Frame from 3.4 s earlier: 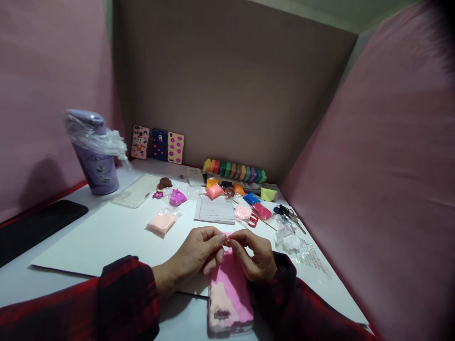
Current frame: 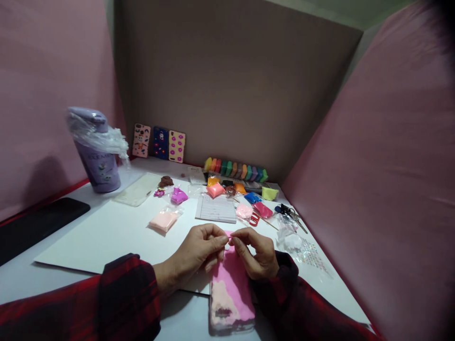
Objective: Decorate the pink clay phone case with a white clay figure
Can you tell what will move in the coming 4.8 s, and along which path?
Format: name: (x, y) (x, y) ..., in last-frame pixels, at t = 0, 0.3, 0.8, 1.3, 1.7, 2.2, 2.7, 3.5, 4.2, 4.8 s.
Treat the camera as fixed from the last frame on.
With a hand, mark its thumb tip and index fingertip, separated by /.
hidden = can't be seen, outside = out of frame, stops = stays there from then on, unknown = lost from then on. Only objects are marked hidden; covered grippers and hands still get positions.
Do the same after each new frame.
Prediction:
small red clay piece: (230, 240) (230, 240) (231, 240) (230, 240) (229, 241) (227, 241) (218, 243) (204, 247) (223, 227) (226, 224)
left hand: (231, 234)/(224, 243) (232, 234)/(225, 245) (231, 233)/(226, 246) (231, 233)/(226, 246) (232, 236)/(225, 245) (229, 242)/(224, 244) (229, 238)/(225, 243) (218, 226)/(216, 234) (226, 222)/(216, 236) (228, 219)/(221, 229)
right hand: (236, 240)/(231, 241) (235, 242)/(230, 241) (235, 243)/(228, 240) (235, 243)/(228, 240) (235, 244)/(228, 241) (233, 245)/(226, 244) (250, 223)/(247, 228) (218, 234)/(212, 234) (228, 230)/(220, 228) (232, 225)/(228, 230)

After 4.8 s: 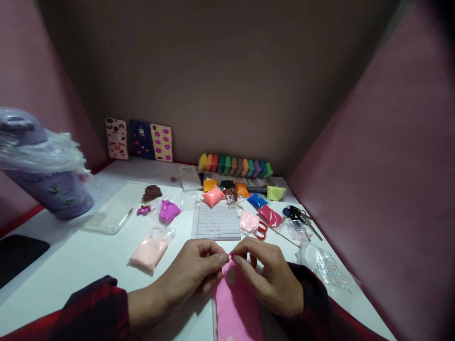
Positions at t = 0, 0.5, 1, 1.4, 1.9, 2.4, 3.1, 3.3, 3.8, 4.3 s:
left hand: (232, 252)/(224, 266) (227, 249)/(222, 265) (223, 239)/(220, 275) (226, 246)/(221, 273) (229, 255)/(226, 268) (228, 249)/(220, 277) (227, 252)/(219, 270) (226, 252)/(219, 270) (227, 256)/(223, 269) (226, 251)/(220, 261)
right hand: (237, 258)/(233, 265) (239, 257)/(229, 254) (238, 254)/(229, 254) (234, 258)/(228, 259) (234, 264)/(226, 261) (235, 266)/(225, 261) (230, 267)/(222, 269) (230, 266)/(222, 268) (236, 251)/(237, 263) (245, 246)/(243, 252)

